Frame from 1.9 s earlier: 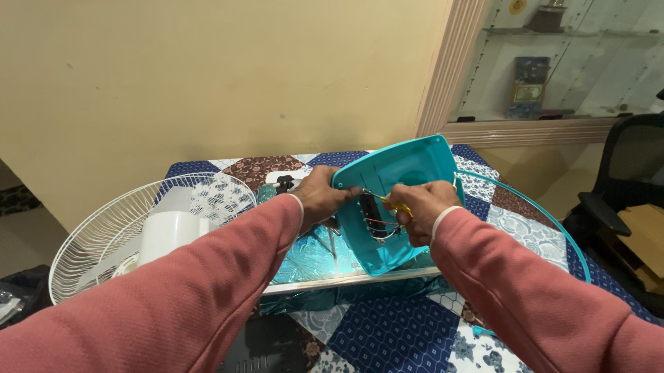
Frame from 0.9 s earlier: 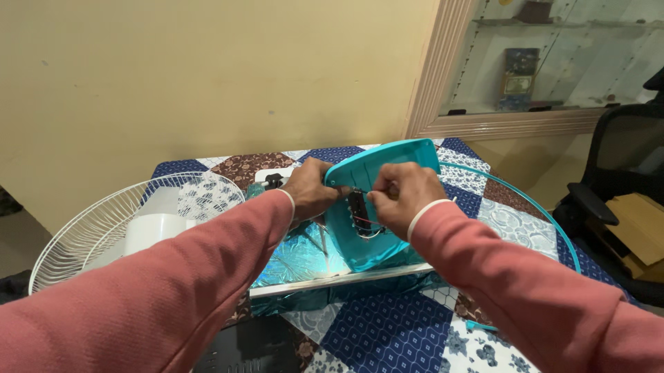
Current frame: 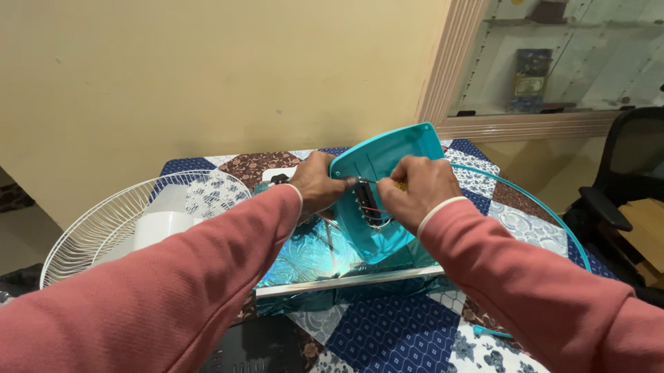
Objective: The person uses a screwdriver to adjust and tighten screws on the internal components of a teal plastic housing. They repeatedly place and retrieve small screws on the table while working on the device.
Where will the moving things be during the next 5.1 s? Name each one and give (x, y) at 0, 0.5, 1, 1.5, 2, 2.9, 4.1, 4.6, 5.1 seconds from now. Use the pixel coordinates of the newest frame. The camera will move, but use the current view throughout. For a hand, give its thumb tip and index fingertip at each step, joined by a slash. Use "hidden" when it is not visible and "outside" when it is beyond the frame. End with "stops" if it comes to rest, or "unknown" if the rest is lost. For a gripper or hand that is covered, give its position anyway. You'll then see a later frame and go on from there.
yellow-handled screwdriver: (392, 185) (383, 185) (374, 185) (387, 190) (385, 194) (375, 190) (379, 190) (372, 185) (385, 189)
right hand: (385, 180)/(397, 180) (378, 189)/(393, 188) (384, 196)/(386, 189) (383, 194)/(389, 185) (384, 193)/(385, 199) (399, 203)/(381, 191) (379, 191)/(377, 186) (382, 193)/(380, 192) (379, 193)/(375, 183)

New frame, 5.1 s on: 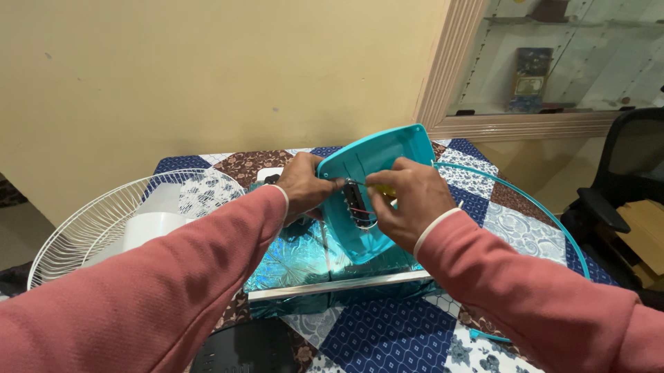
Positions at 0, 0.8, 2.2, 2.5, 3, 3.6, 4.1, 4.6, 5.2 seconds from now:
right hand: (374, 193)/(371, 183) (375, 194)/(377, 194) (382, 192)/(366, 205) (379, 192)/(372, 204) (378, 201)/(385, 205) (380, 183)/(386, 196) (376, 187)/(373, 207) (380, 193)/(377, 191) (373, 182)/(380, 185)

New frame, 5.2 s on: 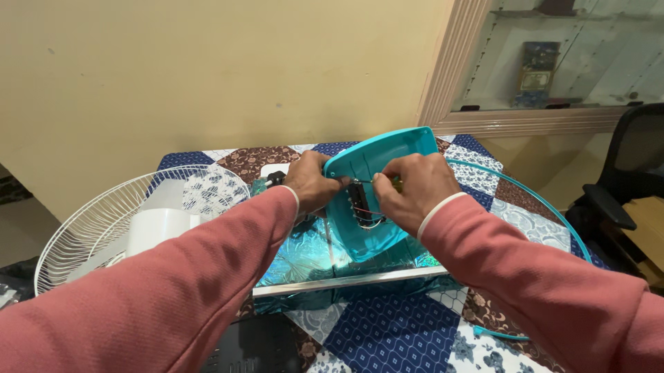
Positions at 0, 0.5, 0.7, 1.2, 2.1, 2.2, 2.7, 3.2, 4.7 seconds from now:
teal plastic fan base housing: (380, 193) (379, 190) (381, 192) (382, 200) (382, 179) stops
yellow-handled screwdriver: (386, 182) (384, 184) (382, 190) (385, 194) (381, 152) (390, 155) (376, 156) stops
left hand: (349, 180)/(342, 179) (349, 179)/(344, 178) (353, 180)/(345, 177) (340, 181)/(340, 171) (334, 168)/(337, 165) (336, 167)/(339, 164) (336, 167)/(338, 160) (335, 171)/(337, 162) (335, 173)/(339, 165)
right hand: (378, 178)/(384, 181) (379, 191)/(381, 185) (385, 196)/(368, 185) (374, 200)/(377, 206) (373, 156)/(359, 166) (373, 153)/(375, 168) (354, 158)/(366, 168) (353, 169)/(366, 171) (356, 170)/(364, 172)

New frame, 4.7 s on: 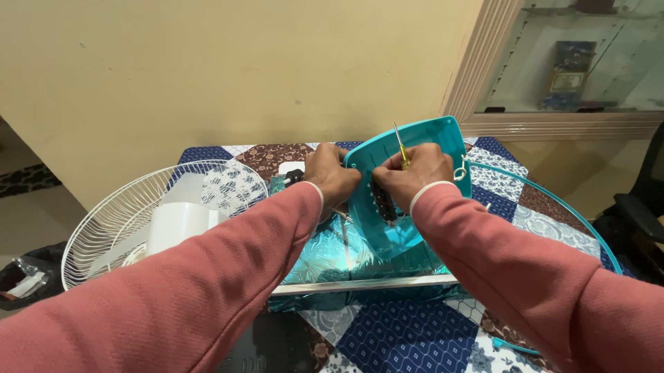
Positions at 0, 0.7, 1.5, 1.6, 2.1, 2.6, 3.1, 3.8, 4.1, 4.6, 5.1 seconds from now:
teal plastic fan base housing: (406, 184) (405, 189) (406, 194) (407, 194) (406, 199) (408, 201) (406, 211) (406, 210) (407, 208) (403, 211) (416, 202)
yellow-handled screwdriver: (404, 156) (403, 163) (411, 167) (410, 167) (403, 166) (406, 166) (390, 179) (416, 181) (418, 174) (406, 193) (373, 201)
small metal screw: hidden hidden hidden hidden hidden hidden hidden hidden hidden (362, 201) (328, 221)
left hand: (356, 173)/(360, 165) (358, 176)/(361, 169) (360, 180)/(355, 168) (358, 181)/(355, 168) (359, 186)/(359, 172) (360, 186)/(358, 172) (363, 198)/(363, 181) (359, 195)/(363, 185) (358, 194)/(363, 183) (358, 206)/(355, 189) (325, 220)/(322, 221)
right hand: (377, 171)/(385, 174) (378, 175)/(390, 180) (379, 177)/(388, 184) (377, 179)/(388, 188) (376, 191)/(387, 184) (379, 185)/(385, 177) (380, 202)/(382, 188) (379, 193)/(387, 206) (384, 201)/(390, 200) (370, 205)/(363, 201) (333, 225)/(335, 214)

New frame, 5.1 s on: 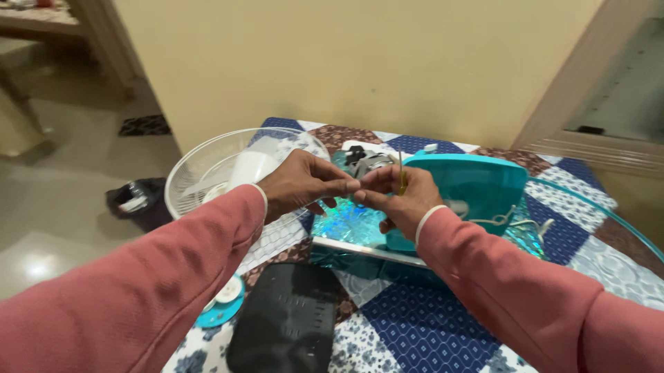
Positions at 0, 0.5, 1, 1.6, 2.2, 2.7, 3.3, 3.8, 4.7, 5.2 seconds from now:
teal plastic fan base housing: (459, 203) (459, 203) (459, 203) (459, 203) (459, 203) (459, 203) (459, 203) (459, 203) (427, 210) (430, 211)
yellow-handled screwdriver: (402, 181) (348, 189) (265, 206) (247, 253) (280, 308) (294, 312) (302, 297) (366, 277) (505, 285) (459, 280)
small metal screw: (356, 191) (309, 209) (222, 223) hidden hidden hidden hidden hidden hidden hidden
left hand: (352, 188)/(351, 191) (307, 207)/(305, 210) (205, 226)/(219, 221) (155, 276)/(167, 271) (196, 311)/(203, 306) (204, 315)/(210, 310) (203, 284)/(208, 277) (252, 240)/(261, 232) (400, 213)/(368, 192) (408, 211)/(390, 196)
right hand: (359, 195)/(364, 186) (305, 212)/(320, 201) (221, 225)/(243, 204) (206, 276)/(227, 259) (247, 324)/(259, 309) (261, 328)/(271, 315) (269, 316)/(278, 303) (322, 288)/(337, 274) (488, 288)/(484, 271) (453, 285)/(448, 270)

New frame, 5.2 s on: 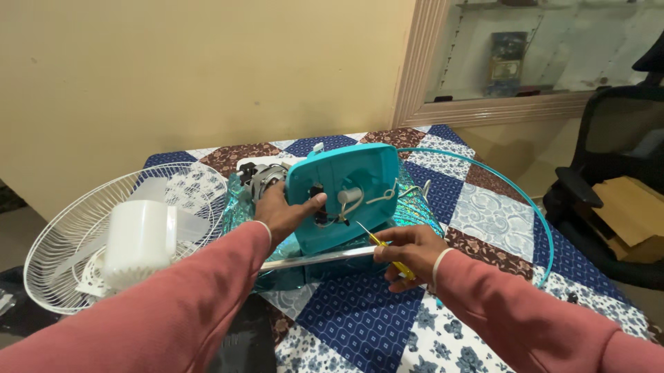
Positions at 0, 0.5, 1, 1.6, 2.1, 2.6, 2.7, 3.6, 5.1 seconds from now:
teal plastic fan base housing: (343, 196) (346, 199) (330, 142) (323, 142) (326, 142) (329, 143) stops
yellow-handled screwdriver: (382, 247) (376, 244) (375, 189) (362, 174) (363, 180) (366, 173) (367, 174) (368, 180) (360, 171)
left hand: (323, 201)/(305, 193) (338, 200)/(318, 201) (316, 147)/(316, 160) (304, 142)/(294, 162) (306, 142)/(301, 159) (312, 143)/(305, 157) (313, 143)/(307, 157) (319, 142)/(304, 157) (320, 142)/(313, 156)
right hand: (377, 252)/(372, 242) (373, 254)/(366, 241) (380, 193)/(376, 195) (360, 168)/(366, 167) (364, 174)/(371, 177) (366, 172)/(372, 177) (371, 174)/(376, 177) (373, 177)/(379, 182) (374, 182)/(363, 179)

